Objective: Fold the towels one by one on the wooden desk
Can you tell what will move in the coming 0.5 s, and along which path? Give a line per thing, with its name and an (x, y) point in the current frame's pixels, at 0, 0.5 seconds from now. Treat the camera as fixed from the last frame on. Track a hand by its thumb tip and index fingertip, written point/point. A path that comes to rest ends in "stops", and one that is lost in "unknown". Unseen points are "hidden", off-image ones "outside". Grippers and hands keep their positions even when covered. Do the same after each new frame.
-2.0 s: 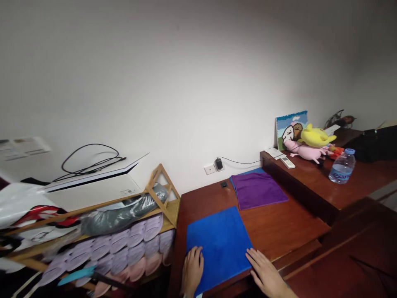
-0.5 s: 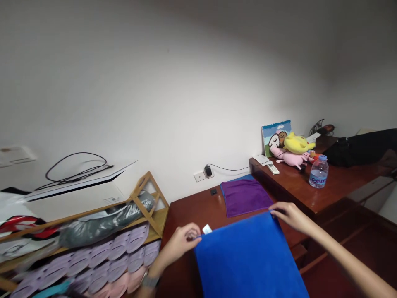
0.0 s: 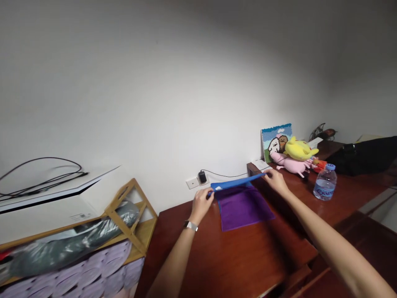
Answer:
blue towel: (237, 182) (240, 202)
left hand: (212, 193)/(214, 191) (212, 247)/(214, 240)
right hand: (265, 175)/(262, 174) (253, 230)/(249, 220)

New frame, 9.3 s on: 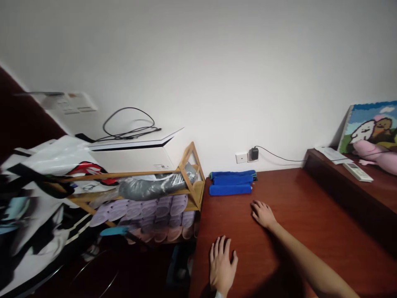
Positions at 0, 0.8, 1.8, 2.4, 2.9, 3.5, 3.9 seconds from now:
long blue towel: (230, 190) (250, 227) (284, 272) (289, 272) (297, 274) (298, 282) (306, 283)
right hand: (254, 212)/(249, 205) (266, 257)/(266, 251) outside/(304, 283) outside outside outside outside

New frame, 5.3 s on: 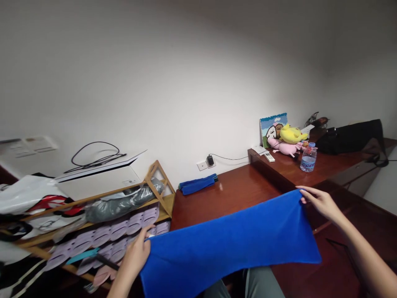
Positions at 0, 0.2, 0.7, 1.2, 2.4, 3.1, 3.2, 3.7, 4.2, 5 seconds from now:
long blue towel: (230, 244) (218, 234) (217, 194) (224, 217) (226, 222) stops
right hand: (300, 190)/(296, 187) (277, 179)/(276, 181) (274, 183)/(271, 182) (279, 216)/(276, 214) (280, 218)/(277, 211) (279, 220)/(278, 219) (279, 221)/(279, 219) (252, 213)/(251, 213) (198, 220)/(197, 213) (255, 190)/(258, 185)

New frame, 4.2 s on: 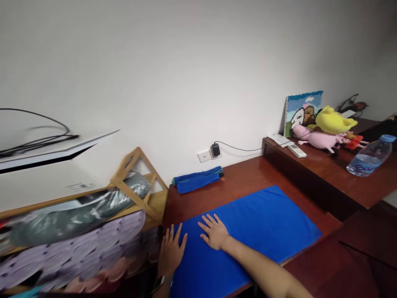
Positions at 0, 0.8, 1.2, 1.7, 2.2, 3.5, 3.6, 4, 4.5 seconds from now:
right hand: (200, 234)/(199, 221) (274, 191)/(276, 184) (260, 192)/(261, 184) (223, 217)/(222, 205) (277, 194)/(278, 185) (219, 223)/(217, 211) (242, 209)/(240, 199) (276, 194)/(277, 186) (276, 194)/(277, 185)

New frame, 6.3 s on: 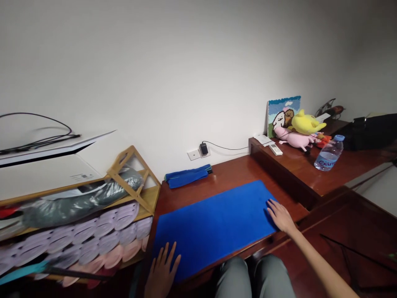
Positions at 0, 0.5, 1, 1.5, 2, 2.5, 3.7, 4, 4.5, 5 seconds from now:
long blue towel: (217, 223) (217, 223) (217, 223) (217, 223) (217, 223) (217, 223) (205, 235) (198, 240) (195, 246) (192, 246)
left hand: (174, 260)/(181, 250) (201, 227)/(201, 216) (174, 229)/(176, 222) (176, 224)/(180, 216) (171, 220)/(169, 212) (266, 221)/(268, 217) (236, 243)/(233, 247) (186, 266)/(189, 267) (153, 295)/(152, 291) (149, 295)/(151, 291)
right hand: (267, 209)/(267, 201) (223, 217)/(222, 206) (248, 195)/(247, 187) (235, 196)/(234, 188) (259, 186)/(258, 181) (262, 186)/(257, 181) (226, 181)/(226, 183) (191, 188)/(188, 191) (161, 223)/(160, 222) (161, 217)/(160, 216)

